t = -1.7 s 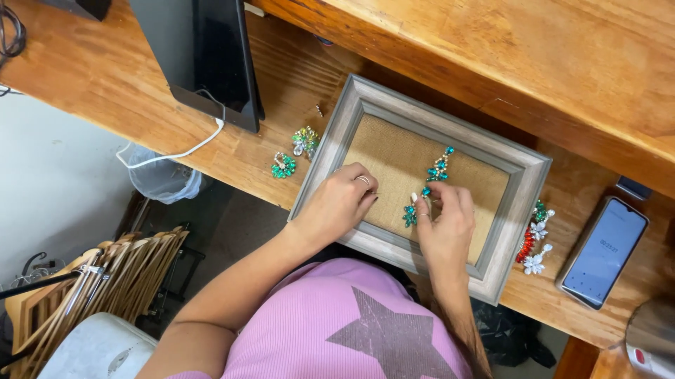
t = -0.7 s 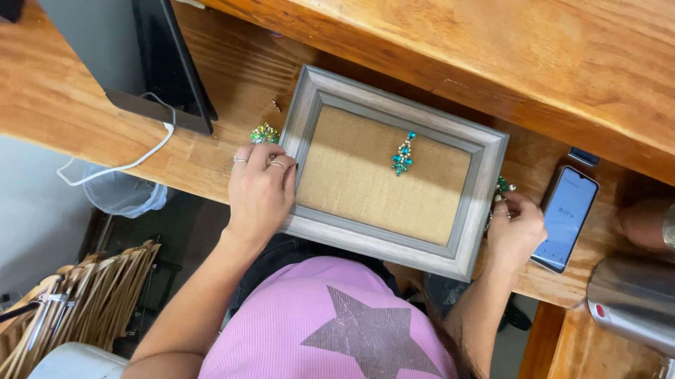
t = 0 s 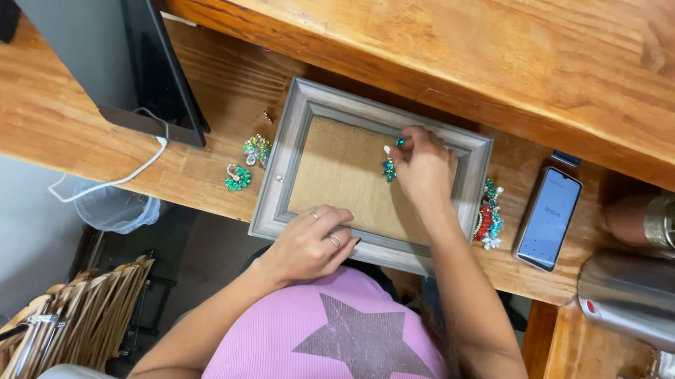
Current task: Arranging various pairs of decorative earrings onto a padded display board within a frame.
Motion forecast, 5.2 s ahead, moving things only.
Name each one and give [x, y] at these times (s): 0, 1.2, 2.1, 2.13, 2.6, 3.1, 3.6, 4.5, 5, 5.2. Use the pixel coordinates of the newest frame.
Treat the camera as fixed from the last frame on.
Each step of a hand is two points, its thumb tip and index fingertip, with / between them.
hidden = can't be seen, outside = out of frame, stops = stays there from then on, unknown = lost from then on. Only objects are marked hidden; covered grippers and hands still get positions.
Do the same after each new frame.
teal crystal drop earring: [495, 223] [495, 223] [495, 223] [495, 223] [495, 223] [492, 218] [492, 219] [404, 158] [362, 146] [363, 150]
teal crystal drop earring: [392, 162] [497, 170] stops
left hand: [356, 237]/[347, 238] [276, 178]/[278, 169] [313, 173]/[319, 166] [318, 167]/[322, 161] [337, 142]/[338, 139] [333, 144]/[336, 133] [335, 167]/[342, 137] [311, 197]/[319, 180] [300, 203]/[306, 188] [299, 199]/[301, 184]
right hand: [393, 153]/[403, 137] [523, 166]/[532, 160] [406, 220]/[406, 218] [406, 219]/[406, 218] [411, 219]/[410, 217] [488, 223]/[506, 221] [487, 222]/[499, 220] [406, 155]/[405, 139] [362, 158]/[363, 135] [364, 164]/[373, 138]

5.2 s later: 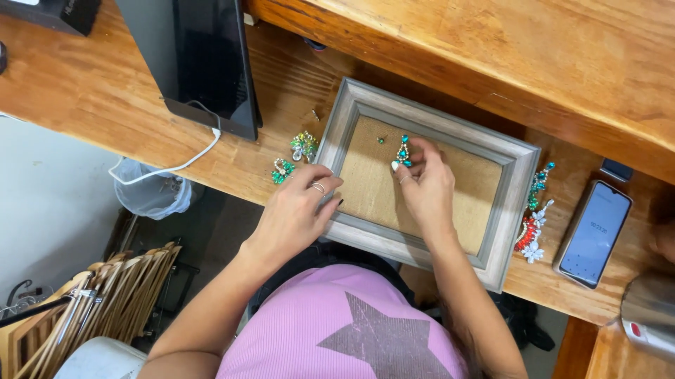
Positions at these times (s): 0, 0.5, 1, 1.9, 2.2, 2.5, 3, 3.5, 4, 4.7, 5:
teal crystal drop earring: [403, 153] [397, 165] stops
curved red crystal earring: [526, 234] [526, 234] [526, 234] [442, 169] [439, 164] stops
yellow-green crystal earring: [303, 146] [303, 146] [303, 146] [303, 146] [311, 144] [305, 143] [295, 141] [397, 194] [406, 201] [408, 209] [409, 219]
left hand: [337, 198]/[341, 183] [335, 189]/[340, 176] [328, 176]/[339, 169] [307, 159]/[311, 142] [302, 145]/[312, 133] [310, 142]/[309, 133] [300, 151]/[297, 133] [394, 195]/[388, 176] [399, 200]/[401, 187] [395, 198]/[403, 192] [398, 212]/[412, 204]
right hand: [400, 167]/[411, 142] [402, 169]/[418, 149] [553, 227]/[564, 226] [450, 168]/[454, 159] [444, 167]/[452, 157] [466, 184]/[482, 171] [451, 207]/[465, 192] [406, 210]/[409, 191] [416, 208]/[411, 191] [405, 217]/[405, 187] [413, 218]/[412, 187]

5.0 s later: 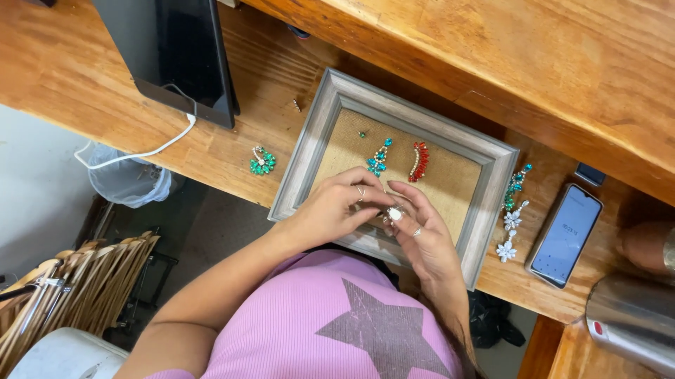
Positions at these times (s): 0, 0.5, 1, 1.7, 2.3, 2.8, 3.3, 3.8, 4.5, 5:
yellow-green crystal earring: [388, 216] [394, 224] [396, 201] [342, 179] [348, 175] [348, 174] [347, 169] [345, 169] [345, 178] [340, 177]
yellow-green crystal earring: hidden hidden [387, 221] [365, 228] [372, 227] [382, 220] [387, 225] [376, 197] stops
left hand: [378, 208]/[391, 201] [391, 218]/[398, 218] [381, 195]/[388, 190] [336, 170]/[341, 169] [344, 176]/[346, 163] [348, 176]/[354, 162] [387, 223]/[389, 206] [360, 175]/[360, 164] [348, 195]/[352, 164] [305, 115]/[308, 106]
right hand: [392, 215]/[394, 184] [383, 241]/[390, 183] [380, 233]/[379, 203] [361, 236]/[371, 214] [366, 233]/[377, 223] [389, 219]/[389, 210] [388, 222]/[377, 211] [378, 207]/[380, 203] [379, 204]/[386, 195] [380, 203]/[394, 189]

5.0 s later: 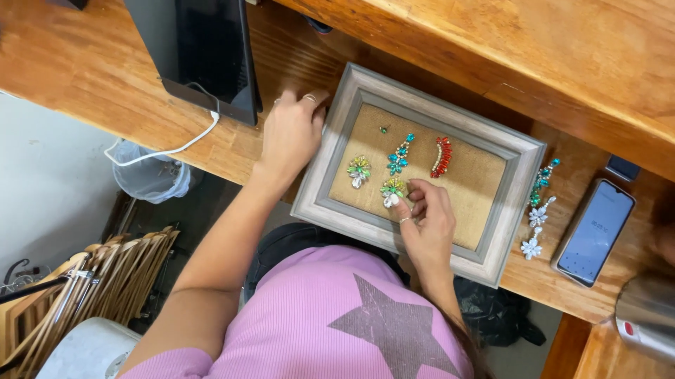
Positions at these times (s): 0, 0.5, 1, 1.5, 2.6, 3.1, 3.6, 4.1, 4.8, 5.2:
teal crystal drop earring: [545, 175] [545, 175] [545, 175] [545, 175] [562, 180] [466, 173] [472, 171] [467, 168] stops
small red stud earring: [324, 98] [333, 98] [378, 145] hidden [370, 145] stops
green fan-shaped earring: [281, 156] [281, 156] [281, 156] [281, 156] [281, 156] [281, 156] [284, 157] [290, 154] [419, 203] [413, 200]
left hand: [321, 109]/[323, 100] [326, 97]/[331, 87] [370, 143]/[378, 134] [368, 143]/[374, 143] [304, 154]/[302, 130] [287, 194]/[278, 138] [284, 165]/[286, 146] [291, 158]/[291, 143] [414, 205]/[420, 197] [405, 189]/[409, 192]
right hand: [397, 197]/[411, 183] [401, 197]/[413, 181] [404, 194]/[414, 182] [413, 195]/[416, 188] [574, 167]/[581, 171] [469, 159]/[476, 158] [480, 159]/[494, 156] [509, 168]/[516, 160] [514, 227]/[526, 226] [561, 234]/[571, 235]

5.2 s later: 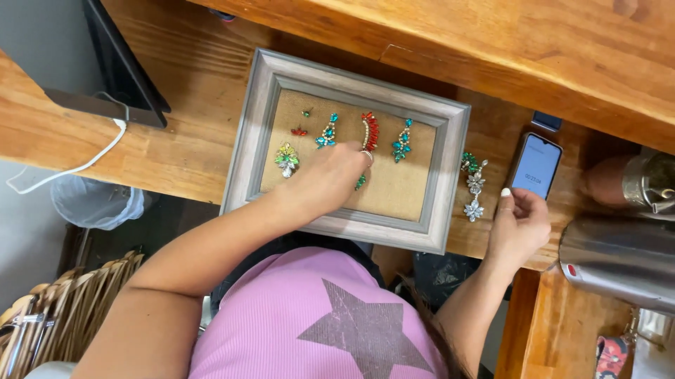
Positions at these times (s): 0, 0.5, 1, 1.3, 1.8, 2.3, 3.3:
green fan-shaped earring: [471, 163] [473, 155] [491, 161] [419, 165] [386, 190] [386, 191] [385, 182]
left hand: [349, 172]/[354, 174] [357, 200]/[355, 198] [327, 202]/[322, 201] [325, 207]/[320, 208] [337, 214]/[334, 211] [349, 218]/[349, 211] [374, 247]/[389, 190]
right hand: [506, 193]/[514, 192] [465, 167]/[479, 155] [496, 164]/[508, 165] [431, 170]/[432, 152] [395, 202]/[400, 186] [390, 207]/[400, 186] [492, 174]/[497, 170]

